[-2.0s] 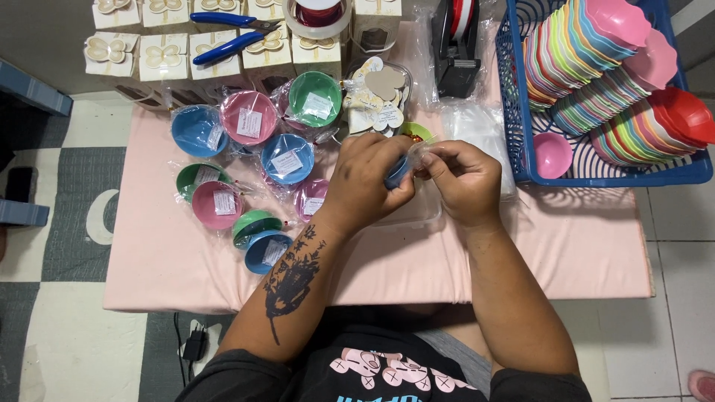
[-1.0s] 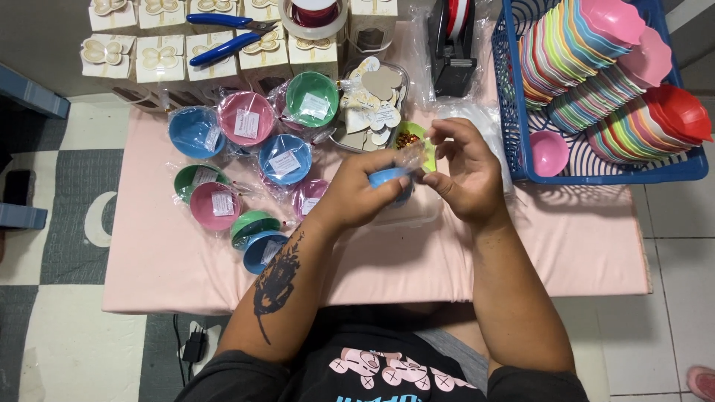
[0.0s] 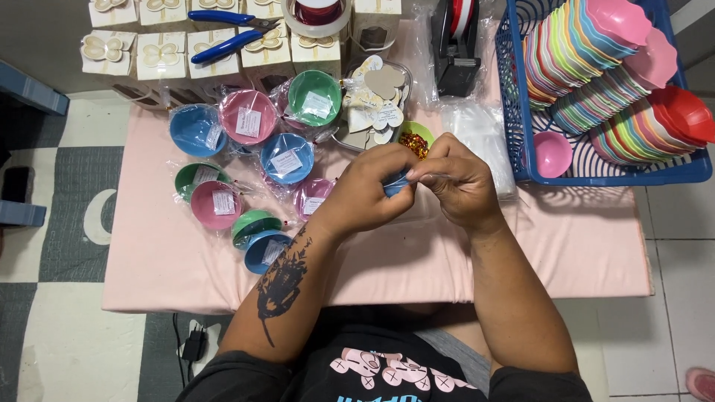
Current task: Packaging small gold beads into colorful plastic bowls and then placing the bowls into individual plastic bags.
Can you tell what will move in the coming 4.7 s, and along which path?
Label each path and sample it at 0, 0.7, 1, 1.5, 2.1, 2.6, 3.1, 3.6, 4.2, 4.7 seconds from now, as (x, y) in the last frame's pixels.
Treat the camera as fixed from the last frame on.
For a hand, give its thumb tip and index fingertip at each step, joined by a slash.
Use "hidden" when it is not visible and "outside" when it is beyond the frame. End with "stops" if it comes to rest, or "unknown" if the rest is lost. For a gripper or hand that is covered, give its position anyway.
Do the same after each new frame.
blue bowl in clear plastic bag: (395, 188) (397, 177) (398, 176) (398, 178) (399, 177) (399, 164) (399, 155) (403, 166) stops
left hand: (412, 187)/(422, 178) (409, 170)/(406, 157) (411, 172)/(409, 157) (410, 174)/(411, 157) (411, 176)/(410, 158) (409, 181)/(417, 138) (410, 169)/(415, 145) (407, 170)/(411, 150) (414, 171)/(431, 142) (412, 185)/(419, 150)
right hand: (420, 177)/(410, 174) (409, 170)/(413, 161) (412, 167)/(418, 165) (414, 167)/(409, 164) (413, 168)/(411, 164) (423, 158)/(425, 154) (424, 151)/(426, 150) (420, 157)/(420, 156) (431, 157)/(430, 155) (421, 161)/(420, 161)

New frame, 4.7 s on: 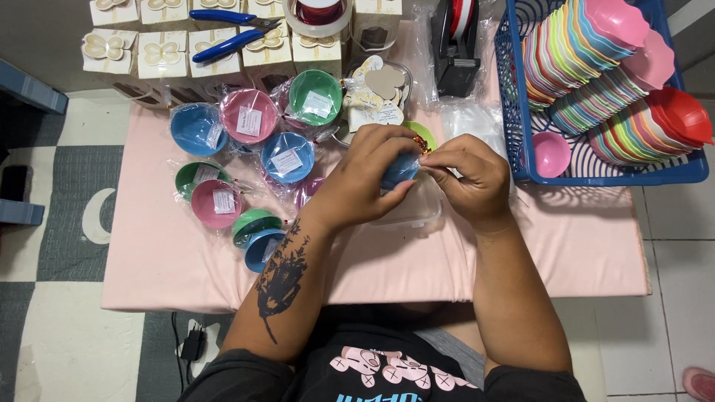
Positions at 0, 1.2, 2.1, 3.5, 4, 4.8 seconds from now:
blue bowl in clear plastic bag: (400, 169) (408, 159) (393, 180) (395, 199) (396, 192) (397, 208)
left hand: (413, 185)/(420, 149) (411, 161)/(403, 162) (416, 194)/(418, 162) (413, 184)/(415, 186) (413, 183)/(415, 174) (419, 187)/(420, 193)
right hand: (422, 161)/(421, 160) (423, 159)/(423, 156) (414, 178)/(419, 179) (419, 189)/(418, 149) (419, 170)/(418, 170) (422, 191)/(414, 159)

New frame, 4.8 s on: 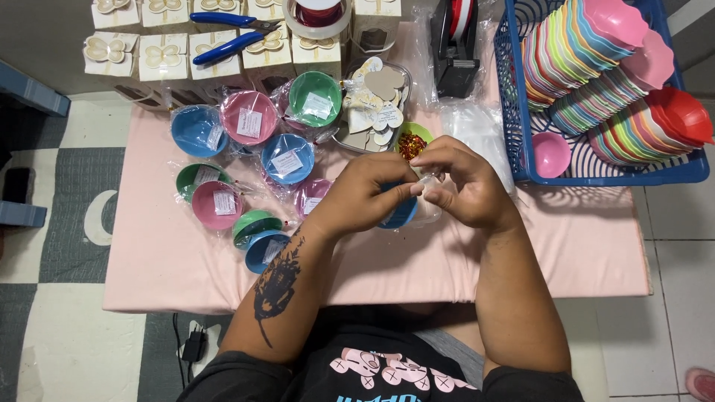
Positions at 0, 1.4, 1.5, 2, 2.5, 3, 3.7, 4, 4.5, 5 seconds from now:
blue bowl in clear plastic bag: (397, 208) (392, 194) (392, 194) (393, 198) (385, 180) (388, 179) (389, 182) (393, 185) (400, 190) (398, 183)
left hand: (418, 187)/(420, 193) (412, 187)/(414, 170) (414, 185)/(416, 171) (411, 182)/(409, 182) (397, 152)/(396, 157) (399, 151)/(398, 156) (401, 153)/(399, 158) (409, 154)/(407, 159) (413, 164)/(412, 166) (411, 161)/(408, 165)
right hand: (422, 191)/(414, 159) (416, 169)/(418, 168) (416, 170)/(419, 168) (418, 168)/(419, 168) (433, 144)/(426, 137) (425, 149)/(421, 145) (433, 148)/(431, 143) (439, 139)/(439, 137) (427, 151)/(431, 152) (423, 159)/(424, 157)

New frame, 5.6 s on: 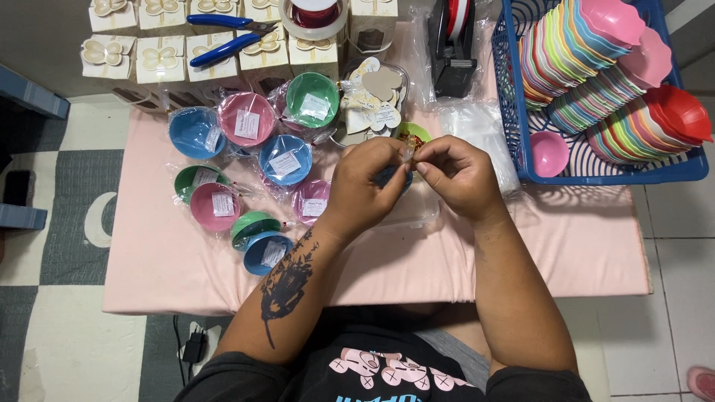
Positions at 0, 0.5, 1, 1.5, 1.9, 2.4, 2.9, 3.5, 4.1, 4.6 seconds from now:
blue bowl in clear plastic bag: (393, 179) (394, 186) (399, 194) (400, 193) (400, 197) (399, 201) (398, 194) (402, 194) (408, 178) (409, 181)
left hand: (409, 166)/(402, 168) (412, 172)/(406, 182) (411, 162)/(412, 169) (410, 158)/(416, 166) (411, 166)/(415, 173) (413, 170)/(415, 178) (409, 171)/(411, 174) (409, 165)/(413, 170) (412, 162)/(424, 156) (413, 161)/(422, 154)
right hand: (417, 163)/(419, 155) (420, 169)/(420, 162) (423, 167)/(433, 153) (415, 171)/(427, 147) (417, 175)/(423, 142) (415, 179)/(415, 158) (414, 178)/(417, 160) (413, 174)/(423, 165) (421, 158)/(434, 152) (420, 159)/(435, 157)

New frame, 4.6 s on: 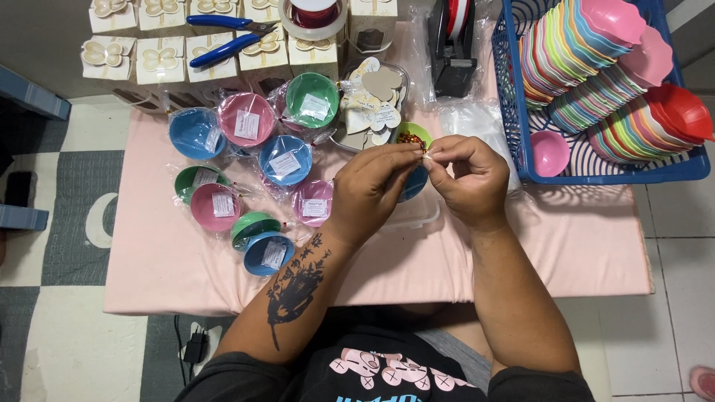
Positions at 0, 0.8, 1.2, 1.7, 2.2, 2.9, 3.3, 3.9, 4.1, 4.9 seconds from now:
blue bowl in clear plastic bag: (409, 181) (401, 186) (401, 191) (400, 187) (400, 188) (394, 193) stops
right hand: (420, 159)/(435, 157) (419, 157)/(429, 157) (428, 158)/(433, 138) (424, 166)/(434, 139) (421, 166)/(432, 131) (420, 161)/(431, 143) (418, 159)/(430, 134) (421, 162)/(436, 131) (422, 160)/(436, 130) (421, 160)/(436, 141)

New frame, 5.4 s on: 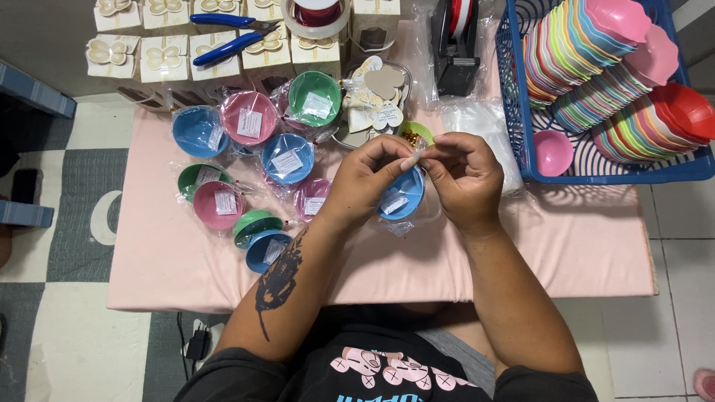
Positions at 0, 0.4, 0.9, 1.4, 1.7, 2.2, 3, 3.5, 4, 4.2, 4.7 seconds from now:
blue bowl in clear plastic bag: (399, 192) (398, 180) (401, 177) (403, 174) (405, 172) (402, 179) (403, 176) (405, 178) (407, 181) (410, 178) (418, 170)
left hand: (414, 162)/(413, 159) (411, 157)/(418, 159) (412, 154)/(411, 156) (415, 154)/(413, 152) (411, 152)/(411, 152) (414, 160)/(413, 158) (416, 158)/(419, 147) (413, 159)/(417, 160) (419, 160)/(414, 159) (415, 161)/(407, 168) (396, 147)/(393, 153)
right hand: (424, 158)/(441, 140) (418, 162)/(427, 142) (415, 156)/(425, 160) (417, 156)/(427, 162) (419, 159)/(429, 163) (421, 162)/(434, 169) (424, 160)/(433, 167) (419, 160)/(431, 166) (420, 160)/(424, 162) (415, 170)/(419, 166) (427, 154)/(422, 140)

